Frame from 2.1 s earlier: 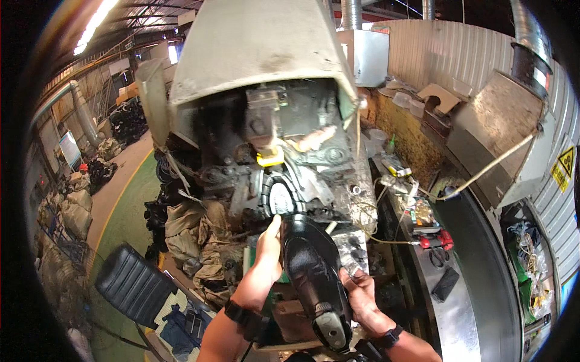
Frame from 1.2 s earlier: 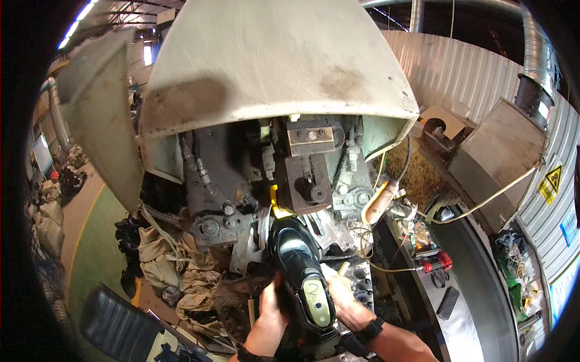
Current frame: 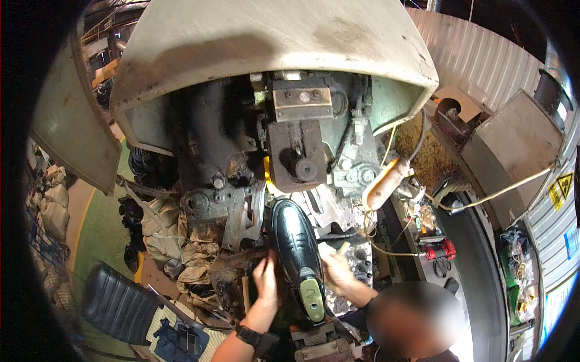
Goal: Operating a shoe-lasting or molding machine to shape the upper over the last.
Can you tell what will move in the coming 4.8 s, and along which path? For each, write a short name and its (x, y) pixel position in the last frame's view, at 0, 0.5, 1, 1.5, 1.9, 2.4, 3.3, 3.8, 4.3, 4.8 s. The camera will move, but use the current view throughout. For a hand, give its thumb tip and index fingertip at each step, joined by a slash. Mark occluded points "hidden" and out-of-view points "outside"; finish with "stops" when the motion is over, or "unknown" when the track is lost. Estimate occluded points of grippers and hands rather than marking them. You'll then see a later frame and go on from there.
black leather shoe on a green last marked 2: (297, 256) (300, 252) (300, 252) (284, 240) (279, 241) (280, 247) (302, 270) (302, 270) (300, 258) (319, 318)
left hand: (268, 254)/(276, 257) (253, 330)/(251, 326) (228, 318)/(225, 314) (326, 286)/(277, 259) (314, 288)/(274, 260) (307, 287)/(272, 258) (386, 342)/(382, 336) (385, 350)/(381, 343) (305, 337)/(311, 334) (216, 290)/(246, 282)
right hand: (321, 248)/(315, 249) (372, 306)/(373, 308) (387, 280)/(385, 280) (335, 292)/(342, 285) (335, 290)/(340, 284) (334, 286)/(334, 271) (355, 256)/(352, 252) (347, 268)/(347, 265) (285, 308)/(315, 266) (321, 346)/(328, 314)

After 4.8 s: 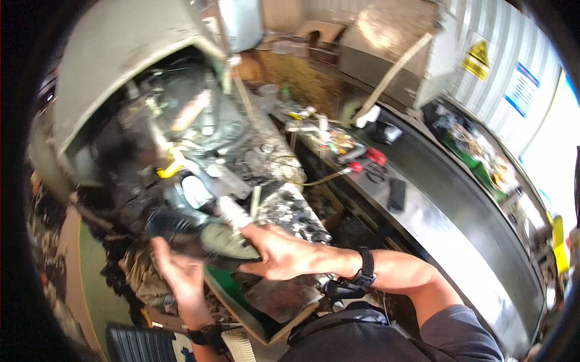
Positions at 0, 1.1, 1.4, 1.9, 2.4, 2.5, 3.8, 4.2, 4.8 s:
black leather shoe on a green last marked 2: (201, 235) (476, 230) (509, 259) (522, 262) (522, 262) (522, 262) hidden hidden hidden
black leather shoe upper: hidden (398, 133) (398, 133) (398, 133) (433, 200) (445, 216) (474, 235) (428, 235) (425, 248)
green shoe last with white insole: hidden (379, 117) (379, 117) (379, 117) (379, 117) (383, 122) (450, 213) (437, 231) (430, 249)
left hand: (150, 260)/(169, 246) (393, 224)/(389, 221) (359, 231)/(355, 231) (397, 161)/(397, 146) (417, 144)/(414, 143) (393, 137)/(388, 124) (440, 250)/(441, 249) (433, 205)/(428, 207) (433, 231)/(420, 217)
right hand: (236, 273)/(229, 240) (488, 238)/(490, 238) (505, 267)/(504, 269) (444, 251)/(441, 250) (449, 216)/(445, 227) (448, 220)/(447, 229) (477, 267)/(472, 264) (418, 266)/(433, 251) (421, 274)/(440, 260)

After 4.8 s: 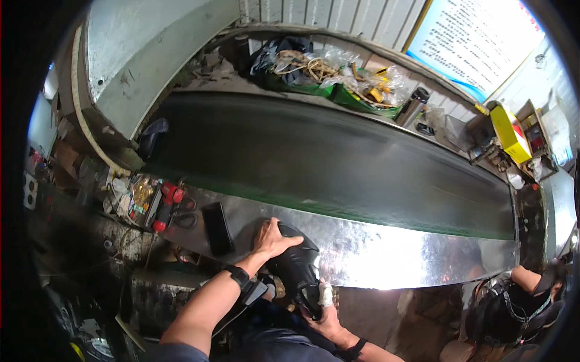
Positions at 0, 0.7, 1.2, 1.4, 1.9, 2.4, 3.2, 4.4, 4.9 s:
black leather shoe upper: (297, 267) (243, 297) outside outside (116, 361) stops
green shoe last with white insole: (299, 273) (271, 341) outside outside outside stops
left hand: (299, 236)/(276, 220) (219, 254)/(211, 254) (106, 359)/(112, 353) outside outside/(125, 360) (125, 361)/(124, 353) outside outside outside
right hand: (302, 310)/(323, 279) (266, 285)/(274, 270) (152, 358)/(155, 358) outside (114, 351)/(114, 349) (115, 343)/(114, 340) (134, 309)/(137, 296) (200, 290)/(206, 280) (140, 339)/(140, 332)

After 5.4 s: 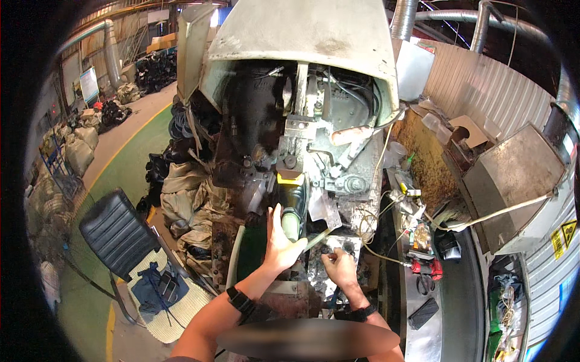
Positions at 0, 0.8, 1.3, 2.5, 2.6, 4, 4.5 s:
black leather shoe upper: (292, 199) (293, 203) (293, 200) (286, 243) (284, 240) outside hidden
green shoe last with white insole: (291, 224) (293, 225) hidden hidden hidden outside hidden
left hand: (304, 240)/(276, 205) (300, 239)/(282, 204) (300, 217)/(296, 209) (316, 216)/(316, 215) (316, 212)/(316, 212) (395, 345)/(394, 343) (383, 323)/(385, 311)
right hand: (324, 256)/(330, 257) (322, 255)/(328, 255) (328, 254)/(332, 256) (292, 260)/(321, 233) (280, 257)/(318, 227) outside outside

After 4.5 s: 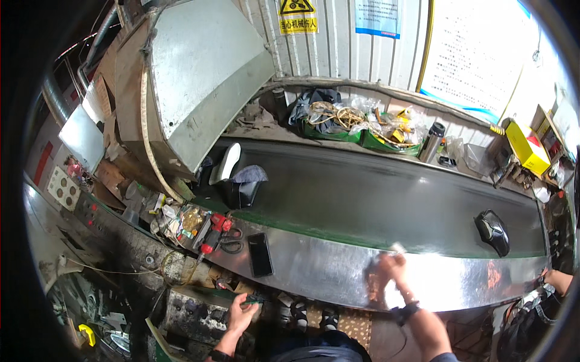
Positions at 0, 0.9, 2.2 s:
black leather shoe upper: (245, 186) (307, 219) (367, 265)
green shoe last with white insole: (227, 163) (227, 163) (318, 266)
left hand: (256, 305)/(246, 295) (276, 173)/(274, 175) (329, 313)/(339, 308)
right hand: (385, 257)/(384, 258) (324, 246)/(338, 245) (404, 291)/(395, 287)

